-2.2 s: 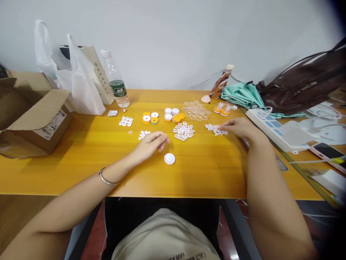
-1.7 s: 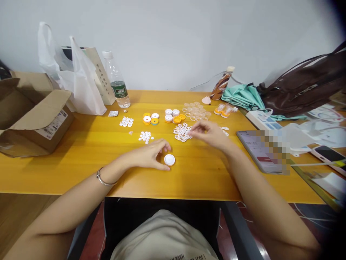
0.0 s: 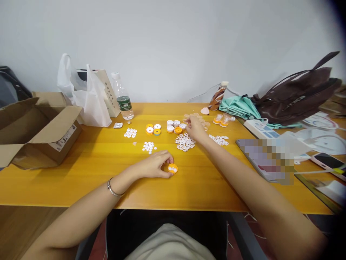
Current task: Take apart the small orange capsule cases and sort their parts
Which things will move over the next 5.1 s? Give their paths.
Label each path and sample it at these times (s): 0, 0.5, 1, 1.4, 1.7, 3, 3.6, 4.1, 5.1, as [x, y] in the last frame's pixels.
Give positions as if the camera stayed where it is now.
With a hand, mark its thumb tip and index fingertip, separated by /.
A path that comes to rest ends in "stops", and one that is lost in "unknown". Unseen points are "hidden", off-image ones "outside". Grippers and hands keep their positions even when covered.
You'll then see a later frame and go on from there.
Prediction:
small white plug: [172, 169] [173, 169] [173, 170] [174, 169] [175, 169] hidden hidden [157, 149] hidden
left hand: [171, 174]/[172, 166] [172, 174]/[173, 165] [173, 176]/[172, 165] [175, 171]/[171, 167] [172, 170]/[170, 169] [176, 169]/[176, 169] [179, 170]/[175, 169] [158, 146]/[155, 148] [174, 165]/[172, 164]
right hand: [189, 128]/[185, 123] [187, 130]/[181, 130] [179, 173]/[177, 162] [175, 176]/[175, 165] [176, 173]/[175, 166] [175, 175]/[178, 166] [175, 175]/[181, 167] [176, 174]/[176, 166] [176, 171]/[177, 165]

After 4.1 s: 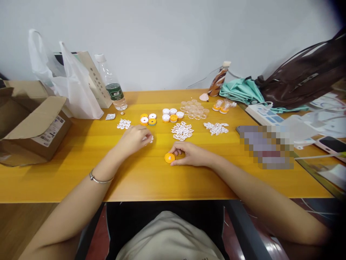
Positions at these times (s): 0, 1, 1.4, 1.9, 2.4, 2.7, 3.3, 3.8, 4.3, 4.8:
orange disc with center hole: [170, 157] [171, 157] [171, 156] [171, 156] [171, 157] [170, 156] [170, 156] [171, 153] [174, 150] [151, 121]
left hand: [153, 137]/[150, 139] [170, 156]/[168, 155] [169, 156]/[166, 155] [169, 156]/[166, 156] [169, 154]/[169, 154] [168, 147]/[166, 148] [133, 133]/[132, 134] [130, 135]/[126, 136] [168, 155]/[172, 154] [150, 124]/[150, 125]
right hand: [172, 164]/[172, 156] [172, 162]/[173, 156] [172, 162]/[174, 156] [172, 162]/[173, 156] [172, 162]/[173, 156] [173, 162]/[172, 156] [173, 162]/[171, 154] [174, 161]/[172, 152] [175, 157]/[173, 149] [182, 136]/[178, 134]

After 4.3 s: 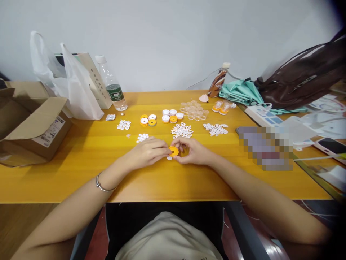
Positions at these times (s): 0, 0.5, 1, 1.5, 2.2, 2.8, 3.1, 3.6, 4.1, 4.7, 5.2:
orange disc with center hole: [174, 151] [151, 122] stops
small white button disc: [169, 158] [169, 158] [169, 158] [169, 157] [118, 129] [116, 132] stops
orange capsule case: [217, 107] [217, 107] [217, 107] [217, 107] [196, 126] [173, 148] [171, 152] [168, 153] [166, 151] [168, 156] [167, 155]
orange capsule case: [224, 109] [224, 109] [224, 109] hidden hidden hidden [182, 151] [192, 144] [202, 138] stops
clear dome lid: hidden hidden hidden hidden hidden [174, 145] [171, 149] [168, 150] [171, 147] [173, 152] [171, 151]
left hand: [167, 156]/[171, 154] [150, 125]/[150, 125] [159, 131]/[161, 130] [170, 159]/[173, 158] [119, 129]/[118, 129] [155, 144]/[154, 135] [173, 161]/[172, 150] [170, 159]/[172, 152] [169, 157]/[171, 148] [170, 162]/[172, 157] [169, 162]/[167, 156]
right hand: [174, 158]/[172, 149] [182, 137]/[177, 135] [203, 118]/[199, 115] [217, 104]/[226, 93] [218, 104]/[217, 100] [177, 148]/[171, 141] [172, 159]/[168, 145] [190, 135]/[190, 134] [164, 151]/[171, 142] [168, 155]/[171, 150] [170, 155]/[170, 141]

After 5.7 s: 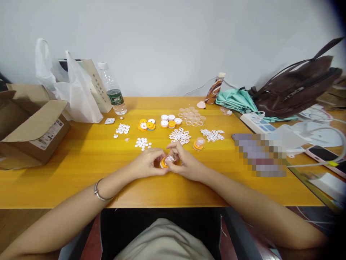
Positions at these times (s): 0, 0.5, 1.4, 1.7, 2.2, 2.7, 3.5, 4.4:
clear dome lid: [170, 158] [168, 157] [176, 156] [221, 103] [207, 115] hidden hidden hidden
white slotted plastic insert: hidden hidden [167, 161] [168, 161] [168, 161] [167, 151] [171, 143] [164, 148]
left hand: [166, 168]/[165, 163] [166, 167]/[164, 162] [165, 170]/[164, 167] [166, 171]/[168, 163] [166, 171]/[169, 163] [168, 161]/[169, 157] [167, 171]/[172, 161] [166, 154]/[165, 147]
right hand: [166, 163]/[167, 150] [167, 166]/[168, 152] [170, 161]/[171, 154] [215, 110]/[222, 100] [205, 119]/[206, 113] [177, 141]/[178, 139] [169, 148]/[170, 145] [167, 151]/[169, 150]

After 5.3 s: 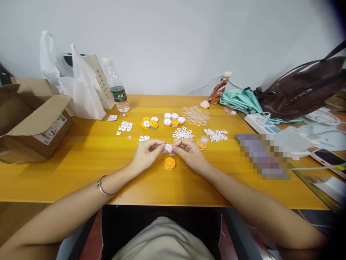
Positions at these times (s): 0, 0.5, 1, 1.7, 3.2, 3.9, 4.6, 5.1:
left hand: [167, 146]/[167, 145] [168, 146]/[167, 146] [168, 145]/[167, 147] [166, 143]/[166, 145] [165, 143]/[166, 148] [169, 147]/[169, 157] [169, 148]/[168, 159] [168, 146]/[165, 157]

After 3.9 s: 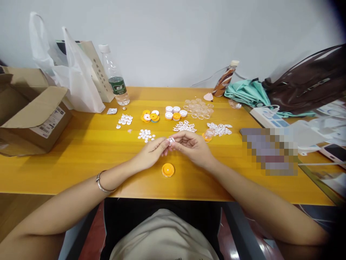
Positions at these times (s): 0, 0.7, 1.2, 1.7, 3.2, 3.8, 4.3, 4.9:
white slotted plastic insert: [171, 141] [174, 143] [171, 140] [171, 141] [178, 130] hidden hidden hidden
left hand: [170, 140]/[170, 151] [170, 142]/[169, 154] [169, 140]/[166, 151] [168, 140]/[164, 152] [169, 140]/[168, 153] [169, 142]/[168, 152] [169, 164]/[171, 157] [168, 174]/[165, 162]
right hand: [172, 144]/[171, 139] [174, 138]/[178, 143] [172, 138]/[176, 143] [172, 139]/[176, 142] [181, 130]/[181, 129] [223, 125]/[222, 126] [229, 108]/[228, 111] [168, 176]/[167, 162]

